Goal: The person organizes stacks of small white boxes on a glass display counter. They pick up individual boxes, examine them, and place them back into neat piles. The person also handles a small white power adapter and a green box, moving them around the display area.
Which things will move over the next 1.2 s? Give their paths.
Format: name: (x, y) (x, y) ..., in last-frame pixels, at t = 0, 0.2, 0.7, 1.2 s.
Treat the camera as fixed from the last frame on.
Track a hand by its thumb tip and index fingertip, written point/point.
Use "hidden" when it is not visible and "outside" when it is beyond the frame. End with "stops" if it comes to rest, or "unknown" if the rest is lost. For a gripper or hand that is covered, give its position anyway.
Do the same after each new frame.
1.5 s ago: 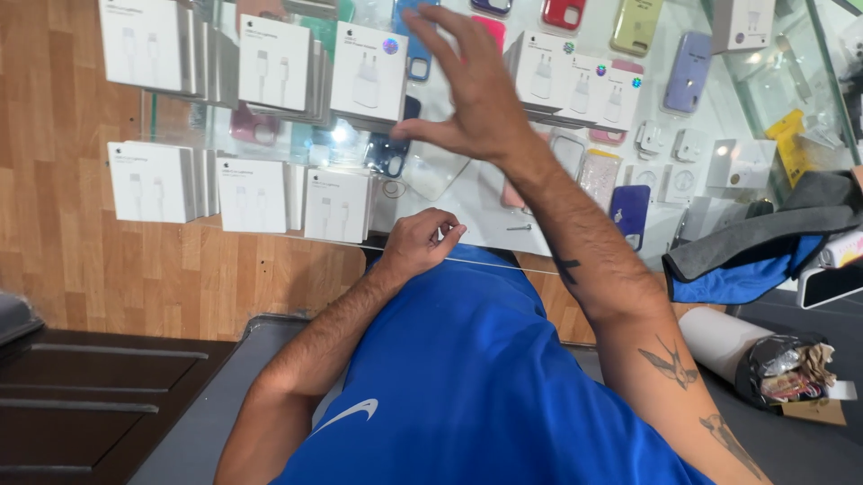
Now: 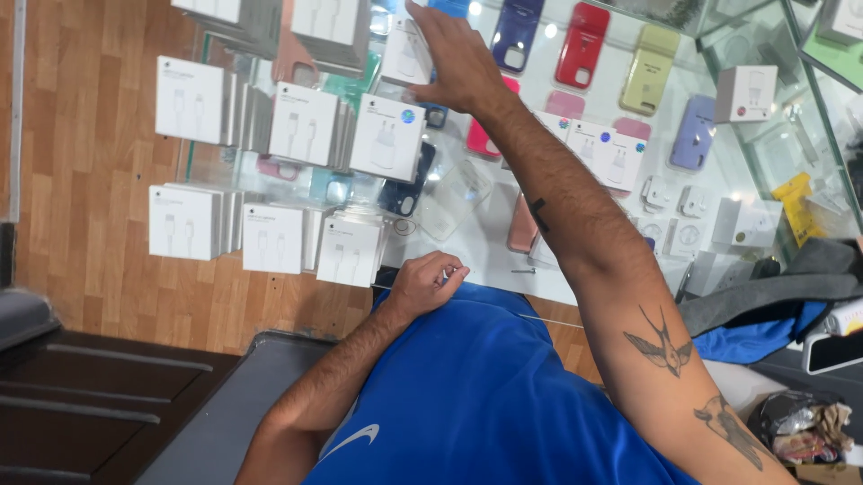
white power adapter box: (549, 132) (549, 132) (541, 135) (426, 33)
right hand: (406, 93)/(411, 3) (446, 81)/(460, 5) (533, 168)/(533, 86) (417, 78)/outside

